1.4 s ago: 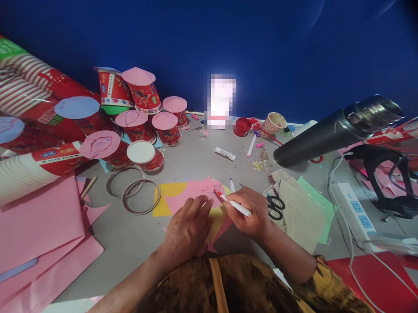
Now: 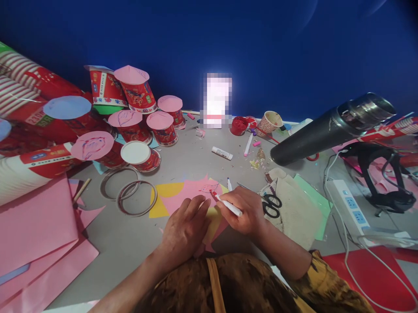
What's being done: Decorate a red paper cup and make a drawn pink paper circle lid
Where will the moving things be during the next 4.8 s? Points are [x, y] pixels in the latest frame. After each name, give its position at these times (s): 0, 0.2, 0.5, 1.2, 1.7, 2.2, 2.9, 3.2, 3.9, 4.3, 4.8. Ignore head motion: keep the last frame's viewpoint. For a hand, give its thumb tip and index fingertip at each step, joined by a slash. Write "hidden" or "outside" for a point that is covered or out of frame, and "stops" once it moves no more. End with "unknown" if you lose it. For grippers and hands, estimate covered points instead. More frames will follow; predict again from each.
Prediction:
white marker with red tip: [227, 204] [229, 203] [244, 199] [238, 189] [229, 185] [240, 186] [270, 168] [265, 147] [258, 147] stops
pink paper circle with drawing: [206, 191] [206, 191] [206, 191] [206, 191] [209, 199] [212, 200] [212, 200] [214, 188] stops
left hand: [201, 216]/[212, 204] [202, 217]/[212, 204] [201, 216]/[211, 204] [204, 211]/[205, 215] [204, 209]/[204, 214] [202, 209]/[195, 193] [212, 208]/[203, 207] [212, 196]/[205, 196] stops
right hand: [218, 201]/[219, 202] [221, 199]/[222, 201] [232, 192]/[231, 193] [223, 191]/[219, 186] [215, 195]/[213, 189] [222, 190]/[219, 185] [240, 178]/[239, 164] [260, 160]/[253, 149] [257, 157]/[254, 153] [259, 159]/[255, 159] [257, 162]/[253, 162]

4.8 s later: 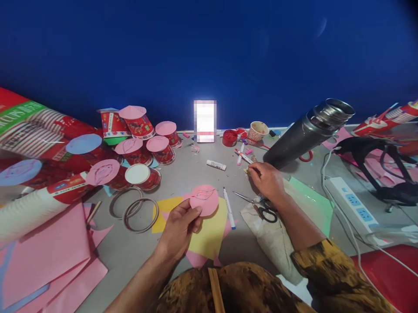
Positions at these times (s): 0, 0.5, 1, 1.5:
pink paper circle with drawing: [204, 200] [203, 200] [196, 197] [200, 198]
white marker with blue end: [229, 208] [229, 208] [225, 187] [222, 181]
left hand: [205, 207]/[200, 209] [203, 207]/[198, 211] [197, 203]/[195, 206] [201, 205]/[198, 208]
right hand: [251, 169]/[248, 169] [247, 174]/[245, 176] [226, 208]/[225, 203] [204, 202]/[215, 204]

